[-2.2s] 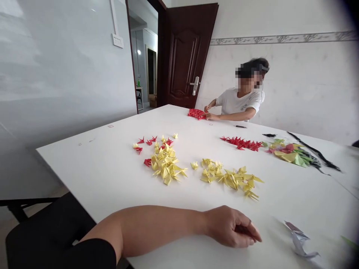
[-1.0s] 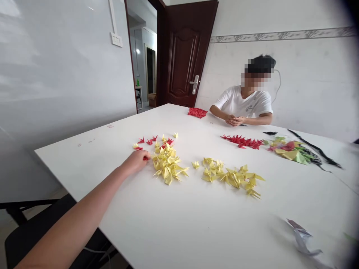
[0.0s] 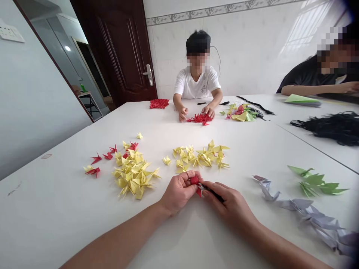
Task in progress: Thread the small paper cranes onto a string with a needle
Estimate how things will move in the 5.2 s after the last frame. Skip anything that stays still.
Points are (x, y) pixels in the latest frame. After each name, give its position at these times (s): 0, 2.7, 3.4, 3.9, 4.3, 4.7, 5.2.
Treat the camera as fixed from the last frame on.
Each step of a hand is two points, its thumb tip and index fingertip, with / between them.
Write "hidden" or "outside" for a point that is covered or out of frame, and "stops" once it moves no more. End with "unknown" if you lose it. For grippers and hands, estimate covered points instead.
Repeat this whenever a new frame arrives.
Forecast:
black thread snips: (212, 193) (218, 113) (204, 189) (204, 187) (203, 187) (206, 181) (203, 180)
small red paper crane: (134, 146) (134, 146) (134, 146) (137, 148) (141, 144) (169, 162) (187, 183)
right hand: (205, 191)/(197, 182) (207, 109)/(208, 113) (187, 188)/(189, 195) (188, 187)/(189, 196) (187, 186)/(189, 196) (195, 176)/(191, 179) (191, 180)/(190, 189)

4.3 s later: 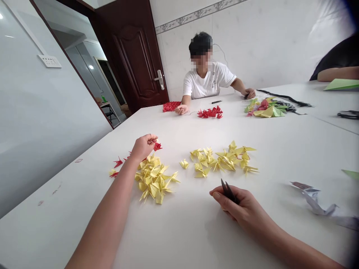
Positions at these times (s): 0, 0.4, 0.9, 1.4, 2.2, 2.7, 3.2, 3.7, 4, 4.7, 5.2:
black thread snips: (229, 193) (232, 186) (228, 185) (242, 178) (236, 181) (234, 186) (236, 189) (236, 188) (236, 188) (236, 187) (243, 192)
small red paper crane: (158, 146) (189, 164) (215, 189) (224, 177) (213, 170) (215, 170) (220, 176) (221, 177) (221, 178) (221, 178) (222, 181)
left hand: (154, 143)/(157, 138) (186, 159)/(191, 155) (214, 180)/(226, 172) (225, 180)/(223, 172) (212, 168)/(209, 165) (213, 170)/(209, 160) (220, 175)/(215, 167) (220, 176)/(216, 169) (220, 176)/(217, 169) (220, 176)/(217, 169) (223, 177)/(221, 175)
right hand: (211, 191)/(213, 202) (219, 181)/(213, 183) (214, 184)/(214, 194) (226, 174)/(222, 182) (228, 178)/(222, 169) (227, 186)/(216, 175) (226, 184)/(216, 180) (226, 184)/(216, 183) (227, 185)/(215, 180) (226, 185)/(215, 180) (230, 186)/(223, 179)

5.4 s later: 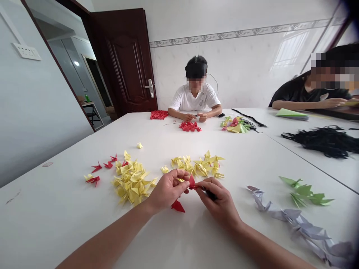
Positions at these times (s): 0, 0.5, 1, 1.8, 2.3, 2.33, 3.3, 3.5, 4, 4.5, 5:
black thread snips: (208, 192) (207, 191) (206, 186) (209, 186) (204, 196) (202, 197) (199, 199) stops
small red paper crane: (178, 206) (175, 203) (188, 209) (185, 190) (188, 189) (188, 190) (187, 195) stops
left hand: (190, 181)/(190, 177) (170, 209)/(176, 210) (183, 212)/(189, 213) (186, 189)/(185, 190) (189, 191)/(188, 188) (189, 191)/(188, 188) (189, 193)/(187, 196) stops
right hand: (199, 190)/(194, 189) (198, 188)/(195, 190) (199, 188)/(197, 189) (201, 182)/(200, 186) (194, 195)/(191, 194) (193, 195)/(190, 195) (191, 200)/(188, 198) (190, 200)/(188, 198) (190, 200)/(188, 198) (191, 201)/(188, 198) (194, 198)/(191, 199)

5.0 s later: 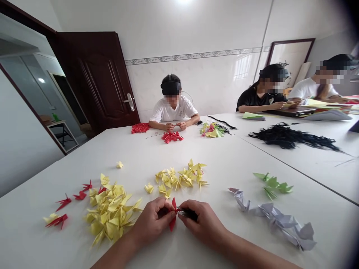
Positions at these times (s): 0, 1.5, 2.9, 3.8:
left hand: (177, 211)/(175, 214) (176, 213)/(177, 214) (173, 210)/(179, 208) (175, 211)/(179, 209)
right hand: (182, 214)/(179, 215) (185, 220)/(175, 207) (181, 211)/(179, 204) (187, 217)/(184, 213)

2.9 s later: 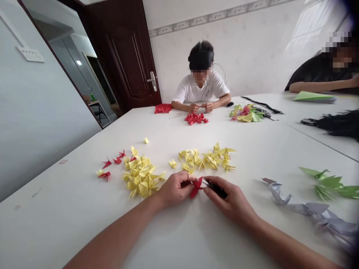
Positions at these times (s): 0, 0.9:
right hand: (204, 188)/(202, 182) (209, 194)/(206, 190)

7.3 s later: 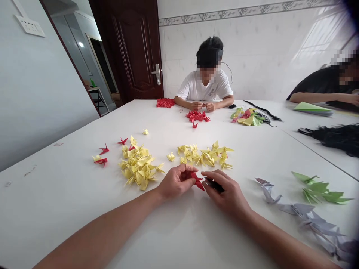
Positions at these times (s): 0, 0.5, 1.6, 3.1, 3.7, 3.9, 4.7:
black thread snips: (213, 184) (221, 181) (219, 107) hidden (203, 180) (205, 177) (207, 177)
small red paper crane: (197, 181) (204, 174) hidden hidden hidden hidden hidden
small red paper crane: (104, 150) (104, 150) (104, 150) hidden (149, 159) (160, 191) (160, 191)
small red paper crane: (122, 142) (122, 142) (122, 142) (120, 144) (149, 157) (171, 192) (171, 192)
small red paper crane: (102, 161) (102, 161) (102, 161) (102, 161) hidden hidden (149, 167)
left hand: (198, 180)/(197, 172) (198, 181)/(198, 174) (202, 209)/(209, 204) (121, 151)/(121, 140) (153, 159)/(156, 155) (155, 162)/(160, 158) (144, 156)/(148, 151)
right hand: (206, 182)/(201, 176) (211, 177)/(208, 176) (212, 105)/(209, 109) unknown

